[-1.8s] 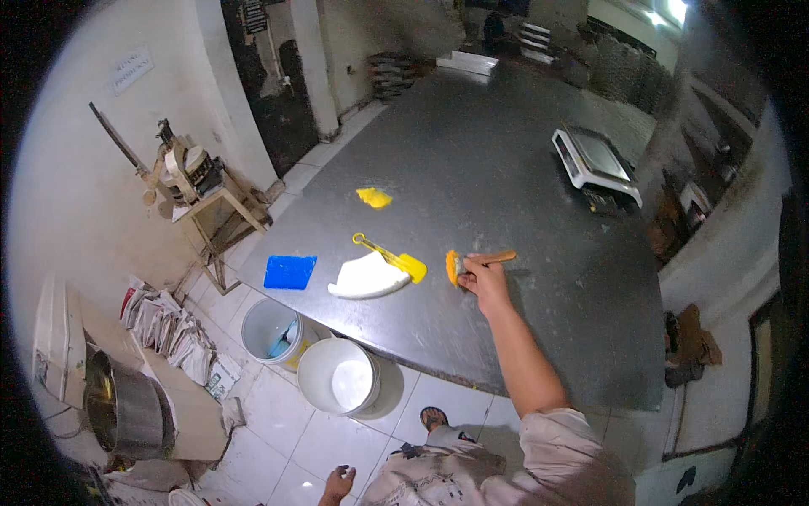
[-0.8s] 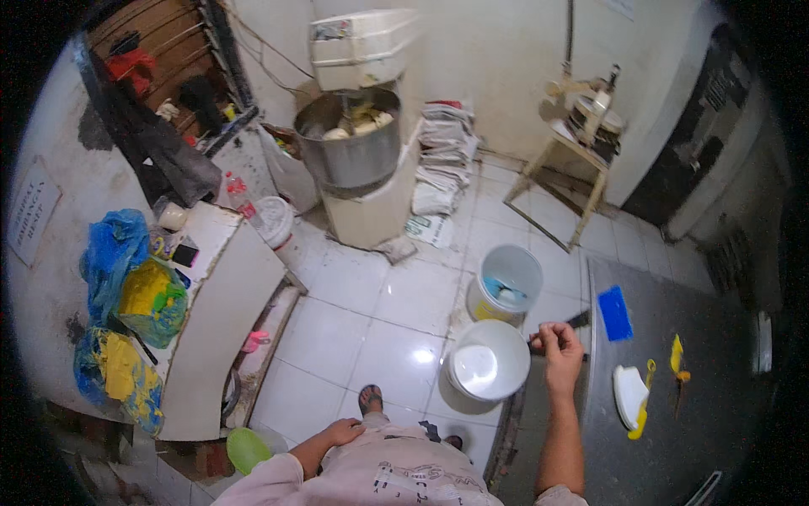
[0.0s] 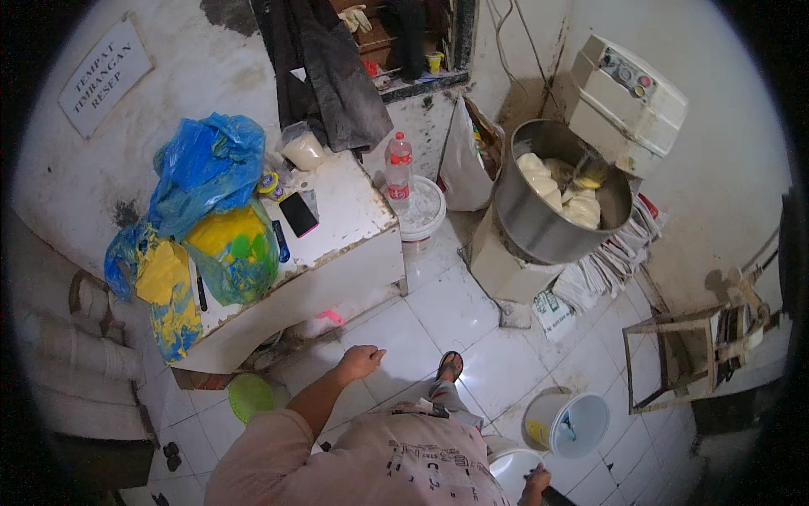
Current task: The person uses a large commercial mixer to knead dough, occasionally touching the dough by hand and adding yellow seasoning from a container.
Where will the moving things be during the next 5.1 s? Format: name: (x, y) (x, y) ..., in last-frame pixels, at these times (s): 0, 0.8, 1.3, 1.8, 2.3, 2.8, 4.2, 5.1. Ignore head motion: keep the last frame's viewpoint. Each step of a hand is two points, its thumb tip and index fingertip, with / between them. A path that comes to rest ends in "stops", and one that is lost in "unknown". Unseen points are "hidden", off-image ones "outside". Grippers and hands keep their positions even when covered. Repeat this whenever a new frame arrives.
large mass of pale dough: (559, 192) (559, 192) (559, 192) (559, 192) (559, 192) (547, 190) (556, 175) (556, 175)
left hand: (384, 355)/(376, 361) (420, 220)/(420, 218) (495, 155)/(500, 150) (583, 58)/(582, 54) (599, 38)/(606, 45) stops
right hand: (535, 465)/(535, 467) (583, 167)/(557, 159) (608, 181)/(587, 165) (579, 201)/(580, 208) (579, 199)/(583, 203) (553, 197)/(558, 198) (577, 188)/(576, 191) (589, 196)/(602, 204)

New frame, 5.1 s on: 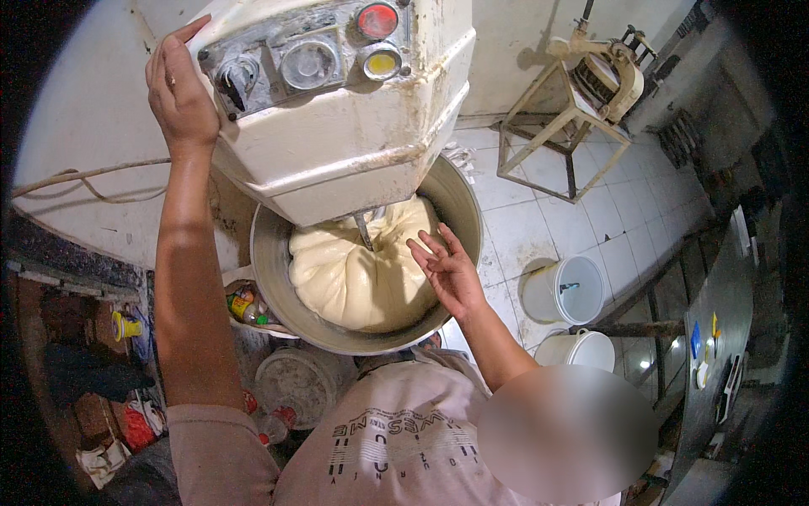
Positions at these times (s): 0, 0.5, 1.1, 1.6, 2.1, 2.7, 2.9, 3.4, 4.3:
right hand: (433, 262)/(440, 226) (423, 250)/(412, 242) (407, 252)/(405, 257) (396, 262)/(398, 263) (416, 247)/(423, 247) (418, 261)/(423, 259) (421, 251)/(428, 255) (408, 275)/(411, 277) (409, 284)/(397, 270)

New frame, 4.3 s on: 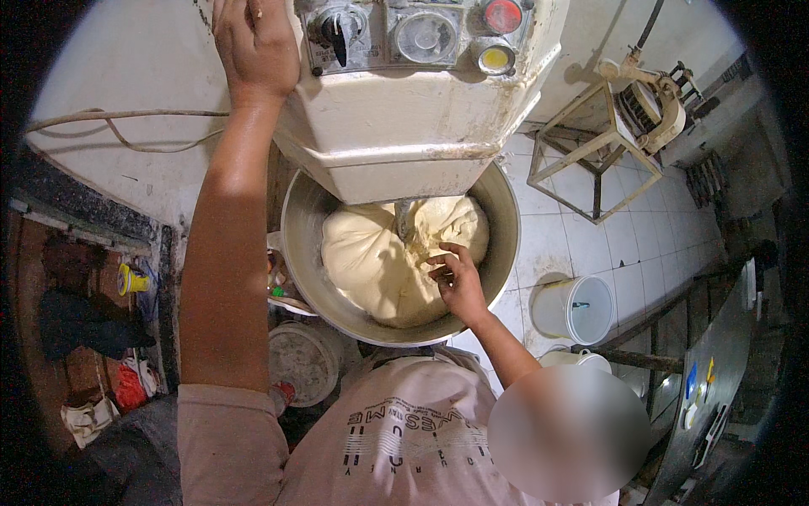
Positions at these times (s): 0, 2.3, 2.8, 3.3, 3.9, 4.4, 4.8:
right hand: (442, 279)/(433, 263) (535, 350)/(532, 352) (521, 371)/(518, 375) (512, 362)/(511, 366) (536, 283)/(528, 300) (510, 233)/(527, 199) (509, 196)/(525, 184)

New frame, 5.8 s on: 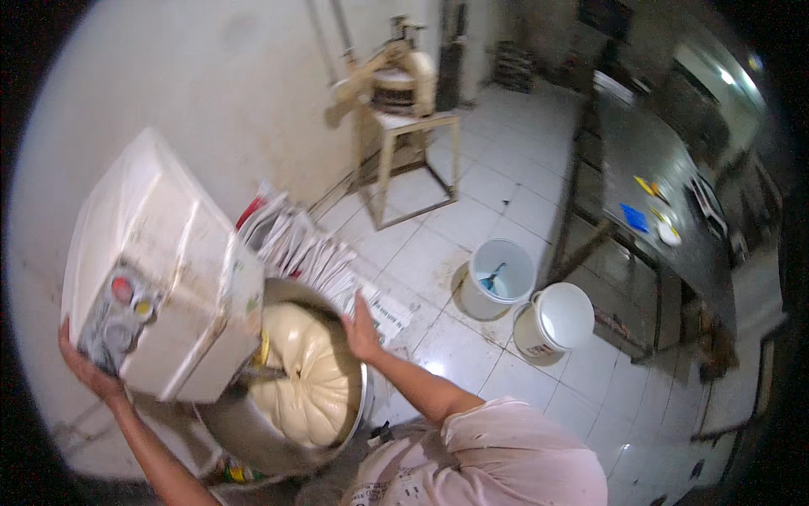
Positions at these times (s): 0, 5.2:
right hand: (343, 318)/(359, 296) (507, 336)/(505, 334)

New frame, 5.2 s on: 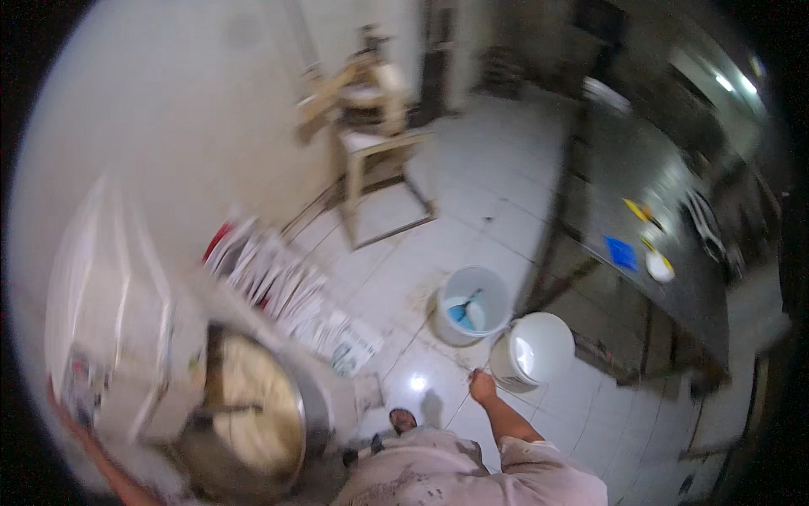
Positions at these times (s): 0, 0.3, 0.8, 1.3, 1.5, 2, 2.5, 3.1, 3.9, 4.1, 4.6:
large mass of pale dough: (257, 405) (257, 405) (257, 405) (257, 405) (265, 427) (260, 422) (268, 428) (257, 427) (274, 419) (264, 425) (260, 429)
left hand: (64, 403)/(47, 385) (55, 385)/(49, 366) (50, 394)/(52, 381) (51, 397)/(52, 383) unknown
right hand: (468, 376)/(468, 373) (430, 368)/(429, 348) (276, 368)/(280, 340) (286, 430)/(280, 407) (283, 443)/(275, 426) (285, 450)/(278, 436) (268, 437)/(275, 431) (275, 435)/(278, 426) (324, 425)/(322, 417) (273, 414)/(271, 411) (265, 441)/(267, 421)

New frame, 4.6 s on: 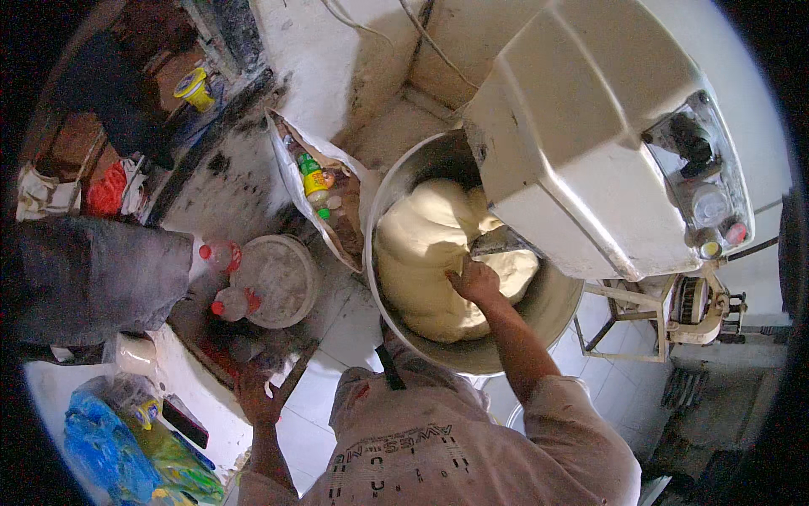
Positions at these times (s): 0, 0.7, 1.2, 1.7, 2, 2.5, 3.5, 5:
right hand: (442, 280)/(460, 274) (464, 313)/(473, 291) (424, 293)/(431, 291) (456, 310)/(464, 291) (461, 312)/(463, 309) (414, 285)/(443, 258) (433, 307)/(444, 295) (427, 303)/(434, 290)

